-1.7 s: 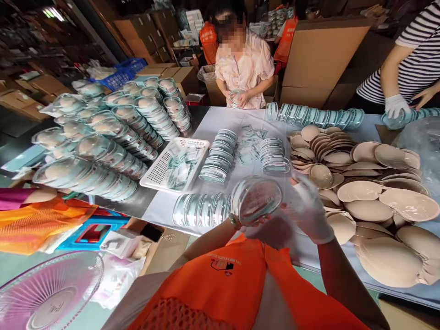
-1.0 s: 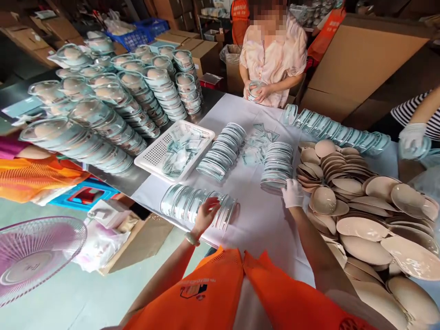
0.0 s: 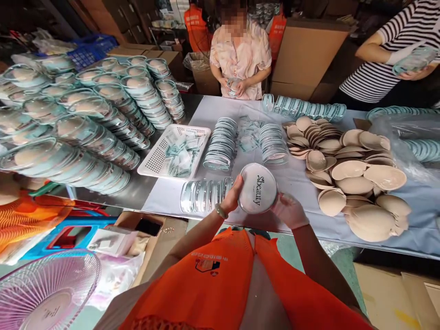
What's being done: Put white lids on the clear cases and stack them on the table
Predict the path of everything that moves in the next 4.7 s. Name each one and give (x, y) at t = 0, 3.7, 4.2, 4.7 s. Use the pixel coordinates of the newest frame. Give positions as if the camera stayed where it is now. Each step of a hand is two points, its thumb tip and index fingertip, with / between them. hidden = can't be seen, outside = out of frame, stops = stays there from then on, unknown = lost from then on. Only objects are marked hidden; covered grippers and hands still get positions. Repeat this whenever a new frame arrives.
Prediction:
clear case with white lid: hidden (271, 199) (220, 197) (230, 192)
left hand: (241, 173)/(252, 175) (266, 184)/(273, 192) (215, 193)/(204, 175) (231, 204)/(227, 185)
right hand: (271, 191)/(264, 184) (284, 209)/(281, 190) (282, 170)/(281, 168) (242, 190)/(239, 178)

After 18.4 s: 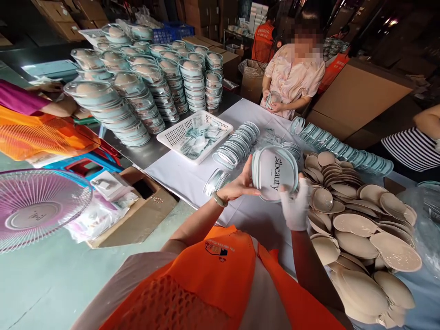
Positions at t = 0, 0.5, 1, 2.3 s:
stack of clear cases with white lids: (275, 172) (260, 184) (260, 179) (269, 207)
left hand: (260, 193)/(252, 152) (259, 207)/(250, 168) (247, 181)/(259, 181) (256, 201)/(260, 209)
right hand: (279, 186)/(292, 174) (253, 181)/(259, 164) (314, 176)/(311, 167) (287, 212)/(285, 200)

